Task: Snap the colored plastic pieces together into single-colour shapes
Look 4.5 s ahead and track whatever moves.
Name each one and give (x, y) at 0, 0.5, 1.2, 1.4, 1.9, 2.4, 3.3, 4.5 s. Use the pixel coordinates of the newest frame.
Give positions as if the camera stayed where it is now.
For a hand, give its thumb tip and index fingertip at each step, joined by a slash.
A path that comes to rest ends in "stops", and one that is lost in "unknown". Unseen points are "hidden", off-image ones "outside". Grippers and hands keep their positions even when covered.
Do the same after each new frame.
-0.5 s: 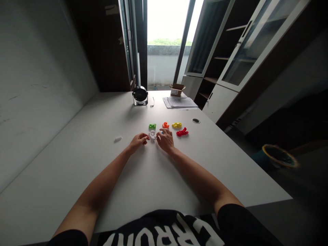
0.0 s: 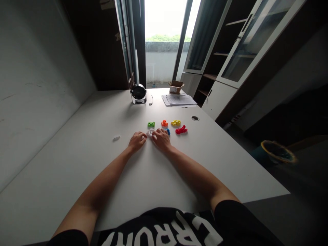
small white plastic piece: (116, 138) (116, 138) (116, 138) (116, 138) (116, 138) (116, 138) hidden (139, 132)
left hand: (146, 139)/(148, 139) (146, 139)/(148, 139) (146, 141)/(149, 137) (147, 141)/(149, 136) (147, 142)/(150, 136) (147, 142)/(149, 135) (120, 136)/(123, 132) (139, 134)/(141, 130)
right hand: (153, 136)/(153, 135) (151, 137)/(151, 135) (155, 135)/(154, 134) (155, 134)/(154, 134) (154, 135)/(152, 129) (153, 134)/(150, 128) (146, 142)/(145, 143) (147, 138)/(146, 140)

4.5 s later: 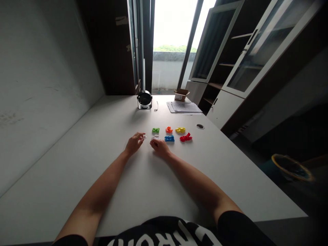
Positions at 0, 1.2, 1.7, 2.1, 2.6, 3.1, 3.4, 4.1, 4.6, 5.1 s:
small white plastic piece: (144, 137) (150, 140) (151, 140) (151, 141) (151, 140) (161, 135) (158, 136) stops
left hand: (144, 139)/(146, 135) (149, 140)/(149, 139) (150, 142)/(150, 139) (150, 141)/(151, 139) (151, 141)/(151, 138) (148, 141)/(149, 138) (149, 142)/(150, 140) (150, 143)/(151, 142) (151, 147)/(154, 145) (151, 147)/(154, 146)
right hand: (151, 144)/(151, 145) (152, 142)/(152, 141) (152, 142)/(152, 140) (152, 142)/(152, 141) (153, 142)/(153, 141) (162, 136)/(162, 135) (160, 137)/(160, 136) stops

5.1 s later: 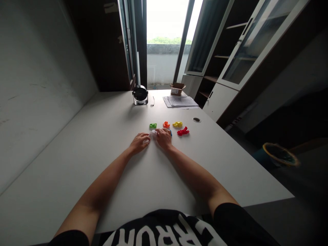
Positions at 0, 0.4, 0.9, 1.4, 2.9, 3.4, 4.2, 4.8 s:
left hand: (149, 143)/(151, 142) (149, 143)/(151, 142) (148, 143)/(150, 141) (148, 143)/(151, 142) (144, 155)/(145, 142) (145, 157)/(146, 142) (145, 158)/(146, 143) unknown
right hand: (157, 134)/(155, 131) (159, 134)/(156, 132) (158, 136)/(156, 132) (158, 135)/(157, 132) (149, 157)/(145, 146) (147, 159)/(146, 143) stops

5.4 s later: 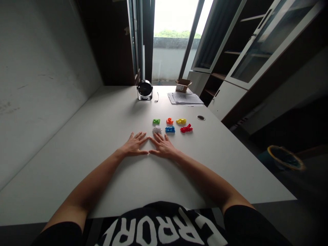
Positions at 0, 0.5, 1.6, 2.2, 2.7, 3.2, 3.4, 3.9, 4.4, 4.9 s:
green plastic shape: (156, 122) (156, 122) (156, 122) (156, 122) (157, 120) hidden hidden hidden (121, 125) (116, 124)
orange plastic shape: (170, 121) (170, 121) (170, 121) (170, 121) (170, 121) (155, 121) (141, 120) (132, 120) (123, 121) (118, 117)
yellow plastic shape: (181, 121) (181, 121) (181, 121) (181, 121) (180, 120) (160, 120) (149, 119) (127, 118) (126, 117) (121, 114)
blue plastic shape: (170, 129) (170, 129) (170, 129) (170, 129) (173, 128) (159, 127) (143, 129) (135, 133) (133, 130) (127, 126)
red plastic shape: (186, 128) (186, 128) (186, 128) (186, 128) (168, 126) (150, 124) (141, 123) (133, 122) (131, 120) (125, 117)

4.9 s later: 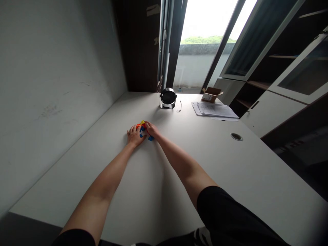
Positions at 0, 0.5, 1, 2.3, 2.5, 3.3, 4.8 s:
green plastic shape: (136, 133) (131, 132) stops
orange plastic shape: (138, 126) (133, 128) stops
red plastic shape: (145, 126) (147, 133) (145, 131) (146, 133) stops
left hand: (146, 135)/(142, 127) (151, 140)/(147, 130) (147, 137)/(142, 129) (164, 151)/(163, 141) (165, 159)/(166, 146) unknown
right hand: (145, 124)/(144, 123) (143, 118)/(141, 119) (148, 120)/(145, 121) (175, 156)/(174, 150) (174, 161)/(174, 148) (172, 165)/(173, 149) unknown

